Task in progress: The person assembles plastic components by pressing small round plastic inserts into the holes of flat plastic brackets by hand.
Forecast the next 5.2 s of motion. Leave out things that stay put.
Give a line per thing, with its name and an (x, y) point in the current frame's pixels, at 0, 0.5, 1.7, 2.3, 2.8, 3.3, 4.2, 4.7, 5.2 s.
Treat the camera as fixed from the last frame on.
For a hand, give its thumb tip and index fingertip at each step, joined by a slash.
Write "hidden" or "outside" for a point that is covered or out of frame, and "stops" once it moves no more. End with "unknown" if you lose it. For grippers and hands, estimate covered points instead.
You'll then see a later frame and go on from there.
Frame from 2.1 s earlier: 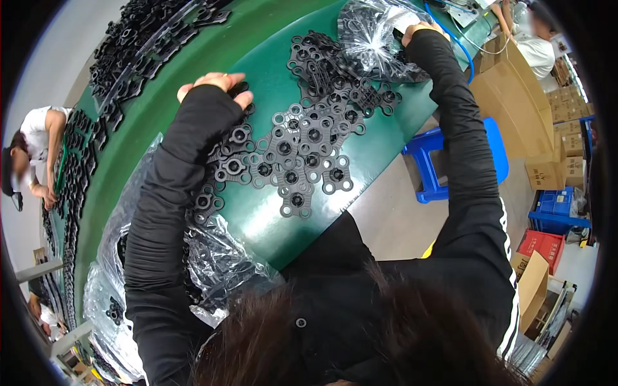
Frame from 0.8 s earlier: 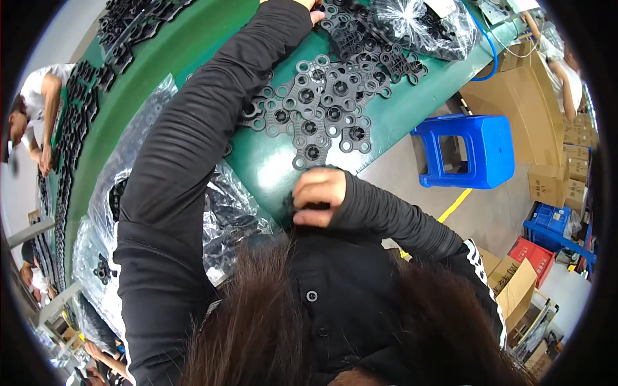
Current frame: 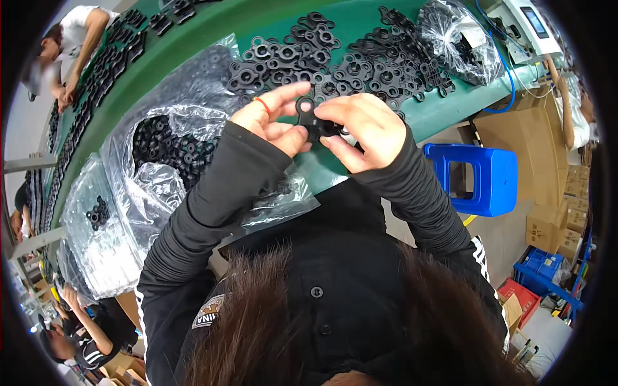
black four-hole bracket: (313, 118) (317, 143) hidden hidden hidden hidden hidden hidden hidden
round black insert: (323, 125) (319, 147) hidden hidden hidden hidden hidden hidden hidden
black four-hole bracket: hidden hidden hidden (329, 85) (330, 117) (294, 97) hidden hidden hidden
round black insert: hidden hidden hidden (397, 110) (333, 122) (294, 100) hidden hidden hidden
black four-hole bracket: hidden hidden hidden hidden hidden hidden (328, 83) (339, 100) (336, 116)
round black insert: hidden hidden hidden hidden hidden hidden (476, 42) (349, 106) (341, 118)
left hand: (307, 137)/(304, 97) (309, 166)/(298, 125) (341, 88)/(351, 69) (341, 102)/(330, 56) (332, 144)/(318, 100) (290, 113)/(283, 77) (320, 88)/(331, 62) (346, 122)/(326, 68) (327, 135)/(318, 96)
right hand: (331, 138)/(326, 110) (329, 160)/(333, 131) (452, 38)/(453, 31) (402, 118)/(404, 93) (341, 131)/(346, 108) (377, 75)/(384, 62) (470, 46)/(474, 36) (346, 124)/(348, 79) (344, 130)/(348, 91)

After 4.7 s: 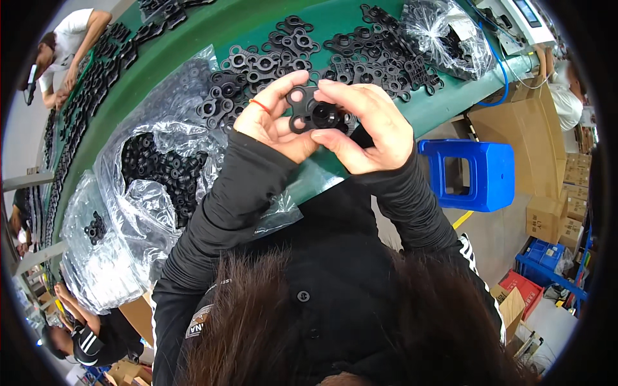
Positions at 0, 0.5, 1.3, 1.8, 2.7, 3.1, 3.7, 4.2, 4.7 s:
black four-hole bracket: (315, 110) (312, 127) (303, 135) (288, 116) (190, 119) stops
round black insert: (325, 116) (319, 127) (307, 141) (288, 118) hidden hidden hidden hidden hidden
black four-hole bracket: hidden hidden hidden hidden (322, 99) (302, 105) (305, 126) (279, 98) hidden
round black insert: hidden hidden hidden hidden (454, 43) (374, 104) (309, 132) (280, 100) hidden
left hand: (325, 131)/(303, 75) (306, 146)/(296, 105) (302, 163)/(287, 119) (279, 126)/(271, 90) (325, 113)/(327, 94) (315, 123)/(308, 84) (304, 153)/(295, 107) (278, 115)/(279, 84) (298, 90)/(304, 75)
right hand: (325, 133)/(322, 88) (323, 140)/(322, 100) (321, 142)/(320, 109) (330, 121)/(334, 103) (451, 39)/(460, 42) (373, 124)/(379, 87) (326, 144)/(328, 103) (356, 94)/(357, 77) (435, 32)/(441, 31)

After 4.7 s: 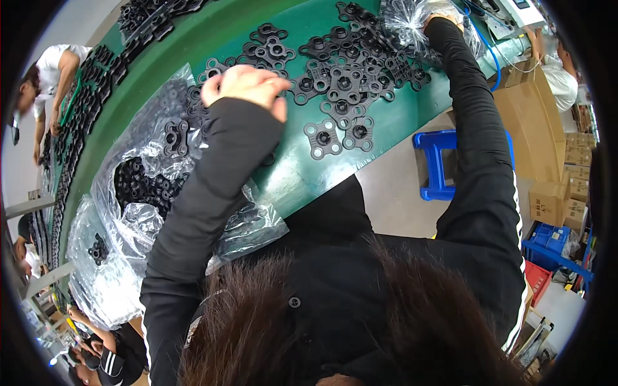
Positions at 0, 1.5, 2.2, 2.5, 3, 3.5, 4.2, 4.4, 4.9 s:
black four-hole bracket: (306, 85) (286, 143) (282, 139) (292, 139) (211, 111) hidden hidden hidden hidden
round black insert: hidden hidden (289, 146) (298, 148) (212, 113) hidden hidden hidden hidden
black four-hole bracket: (323, 139) (323, 139) (323, 139) (323, 139) (323, 139) (319, 138) (297, 138) (287, 146) (300, 140)
round black insert: hidden hidden hidden hidden hidden hidden (319, 144) (304, 146) (309, 142)
left hand: (279, 100)/(284, 84) (290, 162)/(288, 118) (284, 172)/(269, 118) (290, 169)/(280, 122) (213, 122)/(203, 92) (314, 156)/(317, 134) (304, 163)/(293, 113) (301, 166)/(287, 116) (302, 160)/(294, 120)

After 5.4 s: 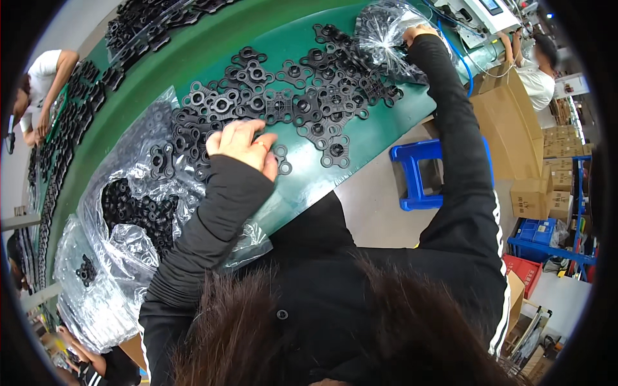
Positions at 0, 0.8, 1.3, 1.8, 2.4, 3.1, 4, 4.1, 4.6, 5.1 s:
black four-hole bracket: hidden (289, 114) (273, 136) (246, 66) hidden hidden hidden hidden hidden hidden
round black insert: hidden (308, 122) (277, 142) (246, 69) hidden hidden hidden hidden hidden hidden
black four-hole bracket: (294, 73) (294, 73) (294, 73) (294, 73) (294, 75) (281, 126) (225, 99) (223, 96) hidden hidden
round black insert: hidden hidden hidden hidden hidden (287, 131) (225, 100) (224, 97) hidden hidden
black four-hole bracket: (304, 106) (304, 106) (304, 106) (304, 106) (304, 106) (304, 106) (304, 106) (304, 106) (290, 99) (283, 119)
round black insert: hidden hidden hidden hidden hidden hidden hidden hidden (420, 44) (307, 124)
left hand: (272, 155)/(277, 128) (274, 119)/(268, 88) (271, 163)/(252, 123) (240, 69)/(246, 56) (289, 73)/(284, 64) (289, 156)/(279, 111) (226, 99)/(222, 77) (227, 98)/(228, 79) (289, 108)/(292, 90) (291, 132)/(283, 106)
right hand: (408, 40)/(406, 35) (320, 130)/(303, 106) (292, 137)/(300, 111) (338, 100)/(335, 86) (406, 35)/(412, 28) (303, 138)/(301, 120) (390, 55)/(390, 52) (414, 56)/(413, 53) (415, 49)/(417, 45) (311, 143)/(316, 123)

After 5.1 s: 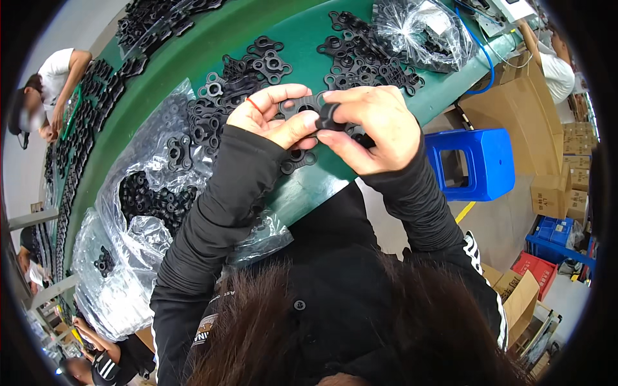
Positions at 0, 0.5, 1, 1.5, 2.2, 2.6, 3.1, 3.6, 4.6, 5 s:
black four-hole bracket: (303, 111) (308, 118) (283, 96) hidden hidden hidden hidden hidden hidden hidden
round black insert: (329, 117) (312, 122) (284, 99) hidden hidden hidden hidden hidden hidden hidden
black four-hole bracket: hidden hidden hidden hidden (333, 62) (329, 108) (324, 99) (281, 83) hidden hidden
round black insert: hidden hidden hidden hidden (401, 81) (339, 104) (328, 105) (282, 85) hidden hidden
black four-hole bracket: hidden hidden hidden hidden hidden hidden hidden hidden (327, 66) (324, 91)
round black insert: hidden hidden hidden hidden hidden hidden hidden hidden (390, 80) (337, 94)
left hand: (312, 125)/(303, 97) (304, 132)/(293, 97) (275, 112)/(270, 77) (318, 102)/(325, 79) (332, 66)/(332, 57) (324, 83)/(329, 97) (324, 117)/(319, 91) (283, 100)/(277, 72) (320, 80)/(321, 59) (322, 107)/(322, 75)
right hand: (333, 136)/(339, 116) (319, 127)/(322, 98) (340, 89)/(341, 74) (427, 36)/(434, 34) (394, 94)/(406, 62) (347, 117)/(333, 71) (337, 118)/(338, 83) (357, 64)/(360, 55) (385, 89)/(392, 72) (337, 111)/(331, 69)

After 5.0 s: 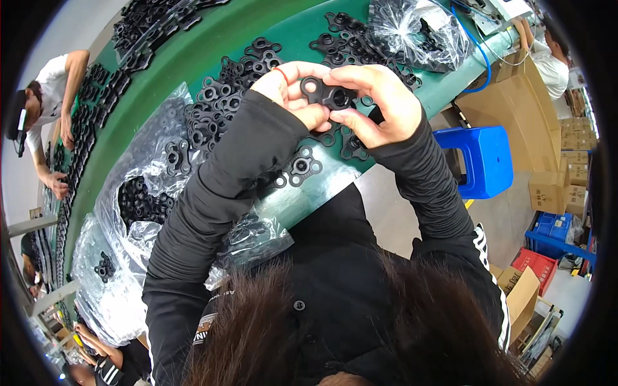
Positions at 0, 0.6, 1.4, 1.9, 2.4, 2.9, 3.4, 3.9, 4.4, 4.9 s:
black four-hole bracket: hidden hidden (323, 127) (300, 100) (308, 104) (317, 89) hidden hidden hidden hidden
round black insert: hidden hidden hidden (419, 38) (314, 108) (319, 95) hidden hidden hidden hidden
black four-hole bracket: (339, 98) (339, 98) (339, 98) (339, 98) (339, 98) (339, 98) (339, 98) (333, 94) (315, 100) (327, 90)
round black insert: hidden hidden hidden hidden hidden hidden hidden (408, 64) (333, 105) (331, 98)
left hand: (324, 111)/(323, 76) (324, 114)/(320, 72) (315, 130)/(319, 118) (308, 124)/(297, 92) (317, 130)/(303, 89) (312, 110)/(307, 76) (310, 93)/(314, 76) (337, 103)/(332, 85) (327, 121)/(320, 81) (326, 114)/(317, 71)
right hand: (339, 116)/(335, 71) (339, 110)/(339, 77) (421, 39)/(424, 36) (427, 43)/(416, 33) (328, 120)/(323, 96) (328, 104)/(331, 85) (407, 36)/(406, 34) (401, 68)/(412, 50) (333, 123)/(330, 91) (340, 109)/(341, 91)

